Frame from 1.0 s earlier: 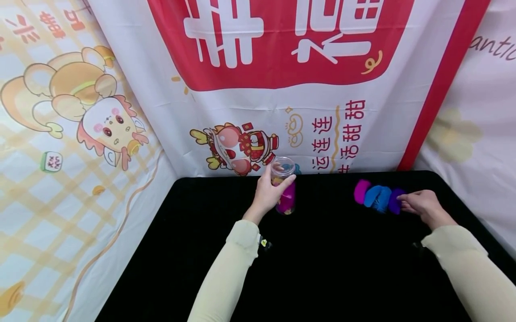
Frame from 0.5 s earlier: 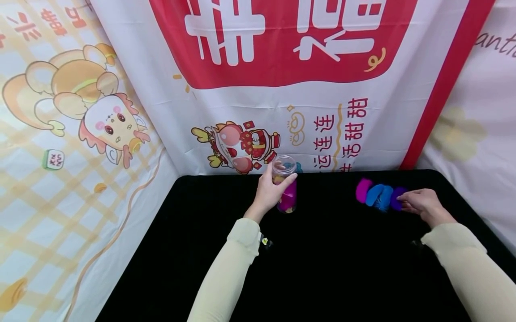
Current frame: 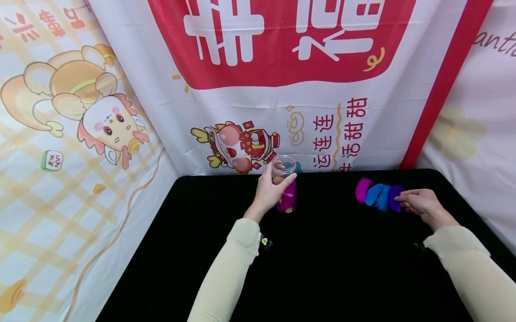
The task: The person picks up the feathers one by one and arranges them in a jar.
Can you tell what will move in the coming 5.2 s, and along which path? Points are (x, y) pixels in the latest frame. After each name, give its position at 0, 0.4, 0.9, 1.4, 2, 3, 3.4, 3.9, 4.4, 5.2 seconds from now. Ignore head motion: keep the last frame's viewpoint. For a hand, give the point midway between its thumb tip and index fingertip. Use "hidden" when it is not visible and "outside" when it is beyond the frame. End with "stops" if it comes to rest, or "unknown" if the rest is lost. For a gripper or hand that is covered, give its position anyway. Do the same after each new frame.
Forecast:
purple feather: (394, 198) (392, 195) (388, 192) (381, 184) (377, 180) (369, 175) (366, 172) (361, 168) (355, 166) (344, 163)
right hand: (390, 197) (389, 196) (383, 192) (377, 187) (373, 183) (366, 178) (363, 176) (358, 173) (351, 171) (342, 167)

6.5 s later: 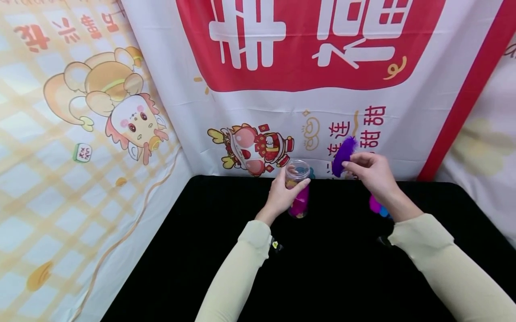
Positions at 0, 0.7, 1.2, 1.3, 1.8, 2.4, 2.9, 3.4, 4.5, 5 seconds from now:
purple feather: (343, 156) (334, 152) (326, 150) (324, 150) (315, 151) (308, 150) (302, 154) (302, 158) hidden hidden
right hand: (341, 162) (330, 159) (324, 156) (322, 156) (313, 157) (306, 157) (300, 161) (300, 165) (301, 165) (307, 169)

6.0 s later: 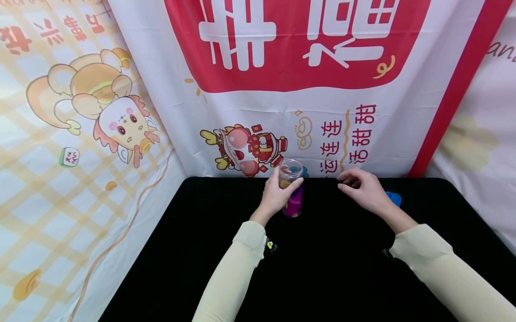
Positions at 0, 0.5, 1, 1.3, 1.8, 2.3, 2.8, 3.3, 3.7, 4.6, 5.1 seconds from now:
blue feather: (397, 199) (397, 199) (397, 199) (397, 199) (397, 199) (397, 199) (392, 205) (389, 203) (382, 203) (368, 200) (362, 197)
right hand: (334, 180) (355, 183) (369, 186) (376, 188) (389, 193) (398, 197) (391, 203) (384, 203) (381, 203) (371, 198) (360, 196)

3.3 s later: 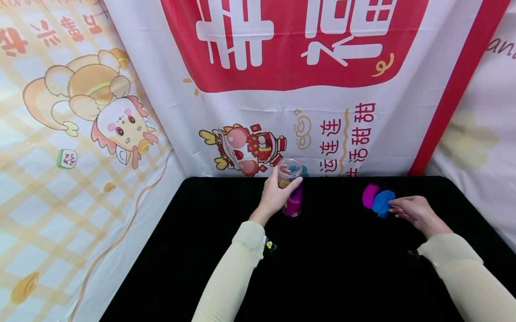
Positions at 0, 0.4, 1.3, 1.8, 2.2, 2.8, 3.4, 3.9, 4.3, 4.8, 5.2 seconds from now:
blue feather: (385, 203) (379, 202) (365, 200) (358, 197) (355, 194) (348, 190) (343, 184) (340, 178) (335, 172) (331, 164) (328, 156)
right hand: (384, 202) (380, 202) (370, 197) (359, 195) (356, 193) (350, 189) (347, 184) (343, 179) (339, 174) (335, 167) (332, 160)

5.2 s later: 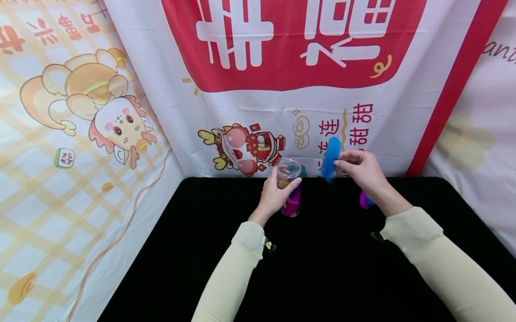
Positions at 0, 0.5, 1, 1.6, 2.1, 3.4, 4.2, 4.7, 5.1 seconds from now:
blue feather: (331, 158) (323, 153) (314, 148) (306, 147) (303, 148) (293, 170) hidden hidden hidden
right hand: (331, 160) (322, 156) (313, 151) (306, 150) (302, 152) (296, 161) (325, 175) (344, 182) (359, 183)

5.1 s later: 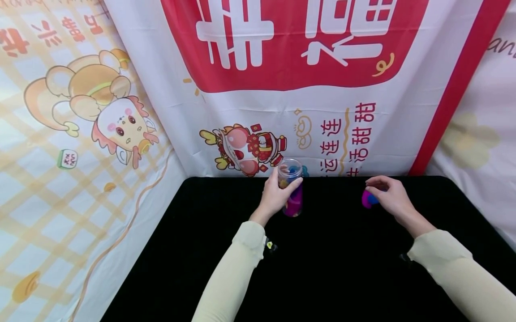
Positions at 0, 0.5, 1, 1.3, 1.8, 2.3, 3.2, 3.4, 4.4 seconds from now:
curved blue feather: (373, 199) (373, 199) (373, 199) (373, 199) (376, 193) (374, 193) (374, 191) (374, 190) (374, 185)
right hand: (361, 183) (375, 186) (383, 190) (386, 192) (376, 195) (376, 198) (373, 194) (373, 192) (371, 187)

